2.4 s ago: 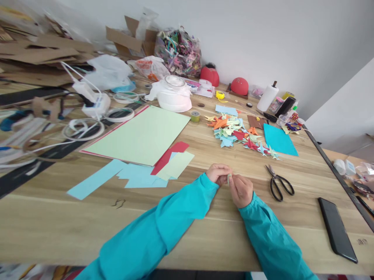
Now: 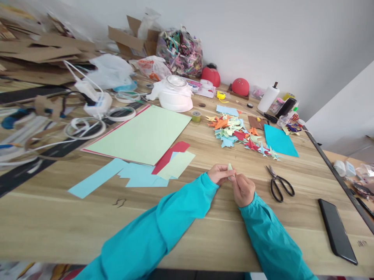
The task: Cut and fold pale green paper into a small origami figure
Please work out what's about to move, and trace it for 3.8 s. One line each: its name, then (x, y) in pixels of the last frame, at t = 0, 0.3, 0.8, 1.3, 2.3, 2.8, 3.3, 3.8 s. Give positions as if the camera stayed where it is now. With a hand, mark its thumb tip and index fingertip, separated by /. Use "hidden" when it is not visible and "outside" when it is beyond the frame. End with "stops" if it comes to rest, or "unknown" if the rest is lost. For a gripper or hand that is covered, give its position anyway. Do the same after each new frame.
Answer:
folded pale green origami paper: (230, 170) (230, 173) (228, 179) (228, 177) (235, 173) (236, 173) (234, 173) (234, 163)
left hand: (236, 172)/(235, 174) (236, 173)/(235, 175) (235, 169)/(234, 173) (235, 169)/(232, 177) (235, 169)/(233, 169) (238, 173)/(232, 176) (233, 166)/(232, 168) (229, 161)/(225, 163)
right hand: (233, 179)/(232, 188) (234, 180)/(232, 188) (231, 179)/(233, 188) (229, 181)/(230, 191) (227, 176)/(229, 180) (228, 175)/(230, 182) (227, 176)/(228, 181) (240, 167)/(239, 170)

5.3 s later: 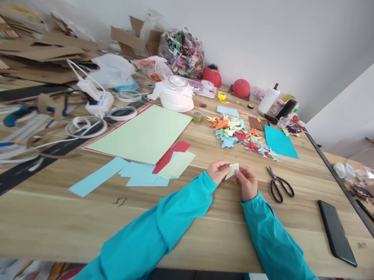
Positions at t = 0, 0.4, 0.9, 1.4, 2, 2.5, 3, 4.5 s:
left hand: (236, 169)/(234, 165) (233, 169)/(234, 166) (240, 178)/(237, 166) (239, 178)/(236, 169) (237, 172)/(235, 166) (233, 164)/(228, 163) (234, 164)/(232, 163) (238, 170)/(236, 173)

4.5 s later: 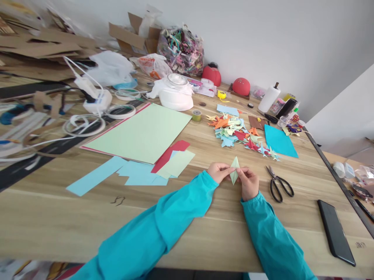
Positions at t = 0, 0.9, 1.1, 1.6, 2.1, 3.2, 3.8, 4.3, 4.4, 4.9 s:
folded pale green origami paper: (234, 170) (235, 178) (234, 174) (235, 176) (237, 178) (235, 182) (233, 187) (236, 181) (236, 175) (236, 174)
left hand: (237, 169)/(236, 172) (241, 181)/(236, 184) (240, 176)/(236, 178) (239, 175)/(238, 177) (239, 173)/(238, 176) (239, 178)/(234, 179) (239, 184)/(238, 186) (241, 178)/(239, 183) (240, 174)/(238, 180) (239, 171)/(239, 174)
right hand: (237, 169)/(237, 173) (238, 170)/(237, 174) (239, 168)/(239, 175) (239, 170)/(238, 183) (237, 170)/(235, 181) (238, 169)/(234, 180) (237, 170)/(237, 185) (246, 166)/(239, 182) (245, 166)/(239, 185) (241, 168)/(241, 184)

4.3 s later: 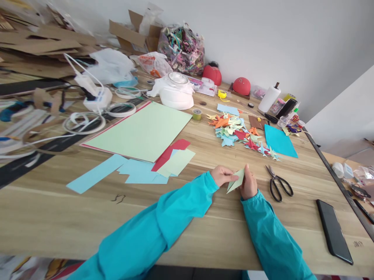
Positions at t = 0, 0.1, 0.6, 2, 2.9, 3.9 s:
folded pale green origami paper: (236, 180) (236, 174) (236, 173) (226, 162) (227, 163) (228, 166)
left hand: (241, 177)/(239, 182) (240, 173)/(238, 179) (238, 170)/(239, 173) (231, 162)/(227, 162) (230, 161)/(226, 160) (231, 164)/(229, 162)
right hand: (246, 165)/(239, 181) (245, 166)/(239, 185) (240, 167)/(240, 183) (232, 174)/(230, 173) (235, 173)/(234, 171) (234, 173)/(232, 170)

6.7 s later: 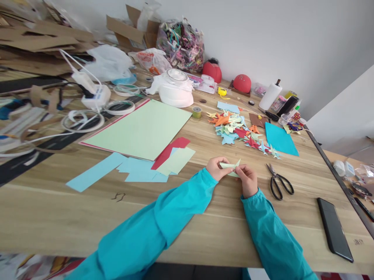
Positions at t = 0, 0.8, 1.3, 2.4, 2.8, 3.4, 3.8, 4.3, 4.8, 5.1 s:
left hand: (236, 170)/(230, 167) (234, 170)/(232, 161) (235, 171)/(233, 159) (235, 168)/(229, 155) (235, 168)/(229, 156) (236, 170)/(229, 159) stops
right hand: (236, 168)/(236, 171) (237, 167)/(236, 171) (237, 167)/(236, 171) (237, 167)/(236, 171) (235, 169)/(236, 175) (233, 169)/(236, 178) (233, 169)/(235, 179) (233, 169)/(236, 178) (234, 168)/(235, 177) (234, 168)/(233, 176)

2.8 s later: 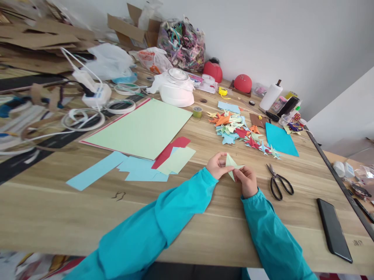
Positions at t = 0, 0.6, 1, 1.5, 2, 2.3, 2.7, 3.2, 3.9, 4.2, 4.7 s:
folded pale green origami paper: (231, 166) (231, 166) (231, 166) (230, 165) (231, 166) (231, 167) (231, 169) (233, 172) (239, 170) stops
left hand: (236, 168)/(229, 155) (237, 170)/(230, 159) (236, 170)/(230, 160) (235, 168)/(229, 159) (235, 166)/(230, 157) (236, 168)/(231, 159) (235, 165)/(234, 165) (236, 164)/(237, 163) (239, 174)/(240, 170) stops
right hand: (235, 169)/(236, 175) (234, 169)/(236, 178) (233, 169)/(236, 179) (234, 169)/(236, 178) (235, 168)/(235, 177) (234, 168)/(234, 176) (235, 168)/(235, 176) (232, 170)/(233, 175) (240, 166)/(237, 169) stops

